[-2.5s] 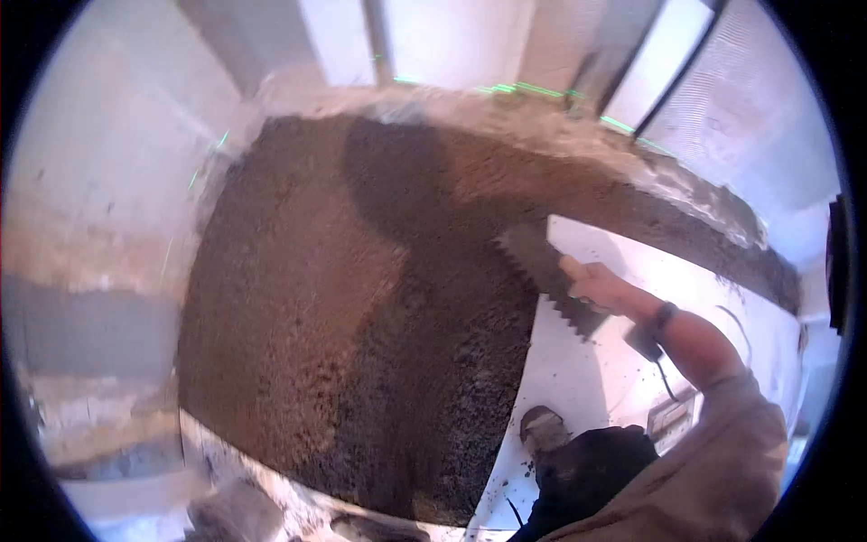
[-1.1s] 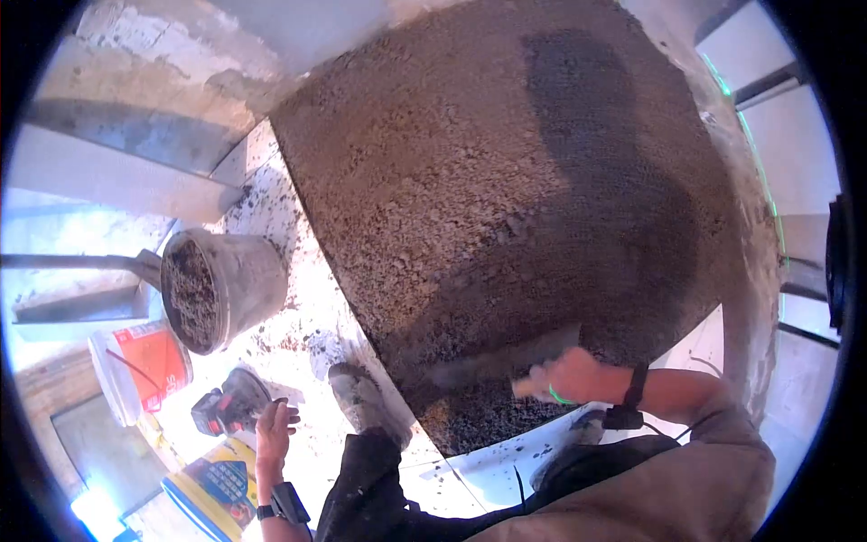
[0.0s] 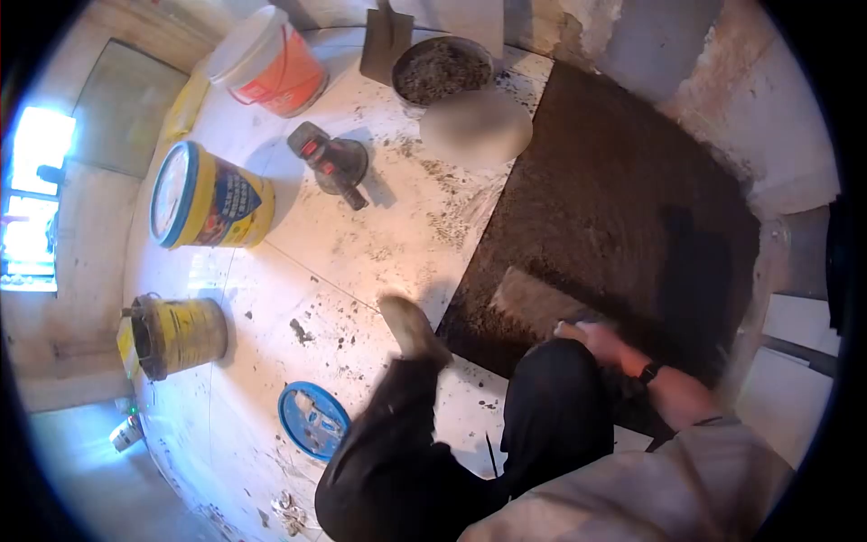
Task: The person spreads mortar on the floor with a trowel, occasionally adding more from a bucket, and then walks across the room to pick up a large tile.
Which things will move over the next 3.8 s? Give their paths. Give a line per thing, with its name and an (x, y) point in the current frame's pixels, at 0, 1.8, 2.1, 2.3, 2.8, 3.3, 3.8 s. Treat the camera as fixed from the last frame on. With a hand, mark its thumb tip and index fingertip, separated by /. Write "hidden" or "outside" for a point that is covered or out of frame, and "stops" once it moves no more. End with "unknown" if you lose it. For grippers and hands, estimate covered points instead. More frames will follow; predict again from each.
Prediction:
notched trowel with wooden handle: (545, 309) (691, 496) (691, 496) (691, 496) hidden hidden hidden
height gauge with round base: (716, 476) (716, 476) (712, 475) (709, 475) (750, 377) (754, 236) (741, 230)

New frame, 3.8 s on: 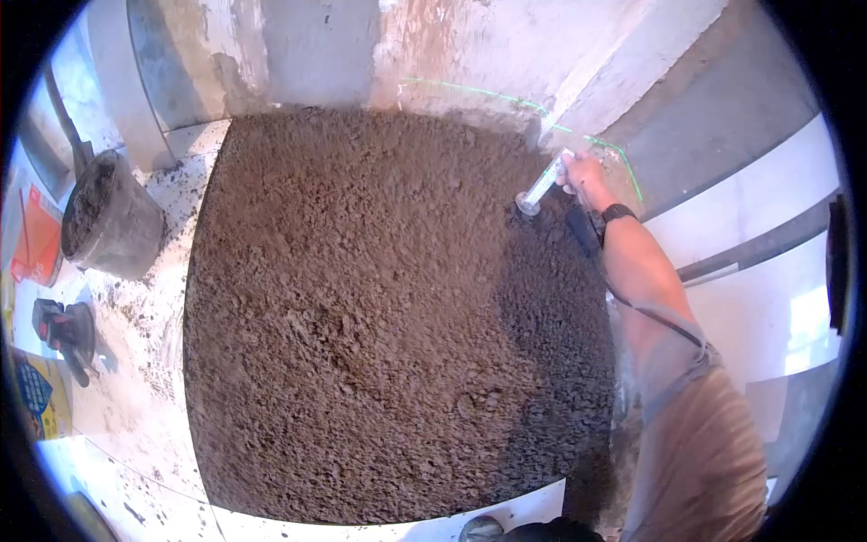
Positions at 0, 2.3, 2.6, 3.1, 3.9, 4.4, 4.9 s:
notched trowel with wooden handle: hidden hidden hidden hidden hidden (461, 440) (38, 324)
height gauge with round base: (542, 186) (672, 464) (675, 459) hidden hidden hidden hidden
left hand: (243, 517)/(233, 502) (211, 530)/(209, 521) outside/(229, 540) (250, 519)/(227, 498) (184, 493)/(170, 479) (197, 479)/(170, 458) (132, 403)/(118, 392)
right hand: (563, 156)/(560, 157) (686, 462)/(688, 462) (686, 445)/(689, 446) outside outside (473, 522)/(488, 507) (30, 371)/(52, 364)

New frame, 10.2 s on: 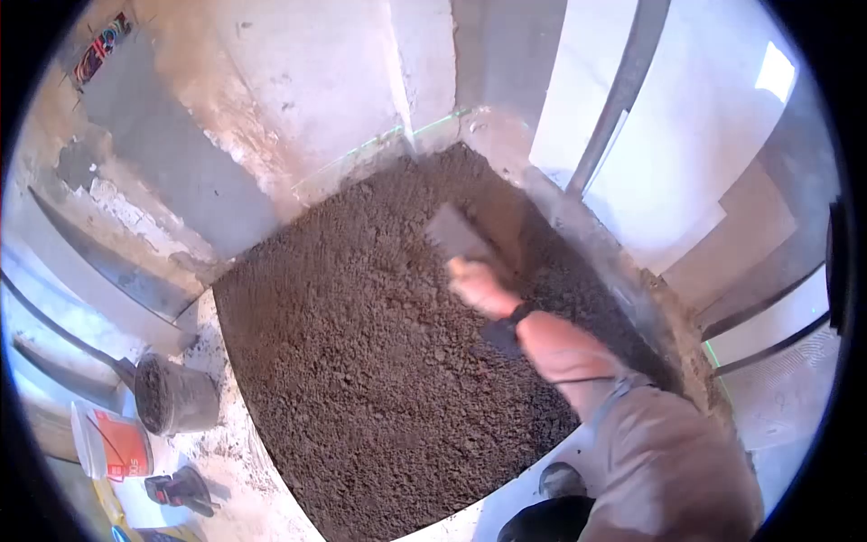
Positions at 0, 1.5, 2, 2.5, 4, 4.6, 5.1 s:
notched trowel with wooden handle: hidden hidden (479, 293) (464, 440) (146, 425) (163, 401) (339, 377)

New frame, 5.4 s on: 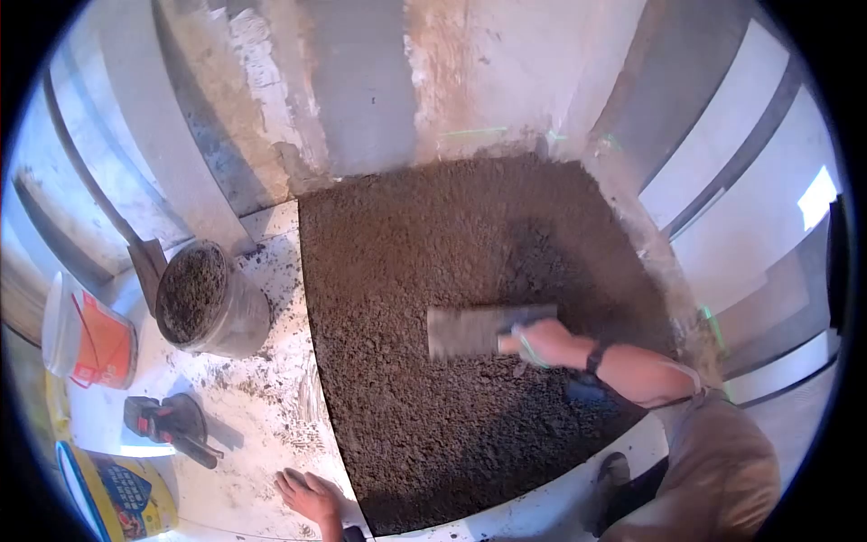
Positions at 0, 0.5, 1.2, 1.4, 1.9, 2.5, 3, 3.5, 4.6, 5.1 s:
notched trowel with wooden handle: (488, 332) (478, 297) (545, 347) (569, 386) (567, 471) (575, 439) (385, 409) (175, 346) (405, 478) (450, 496)
left hand: (308, 479)/(285, 475) outside outside outside outside (414, 514)/(404, 510) (305, 495)/(279, 490) (290, 488)/(268, 483) (293, 491)/(272, 485) outside/(344, 539)
right hand: (522, 345)/(524, 340) (500, 311)/(498, 309) (574, 374)/(575, 363) (606, 393)/(601, 380) (606, 465)/(599, 454) (614, 443)/(615, 430) (427, 410)/(451, 398) (159, 317)/(164, 319) (438, 503)/(417, 485) (492, 505)/(485, 493)

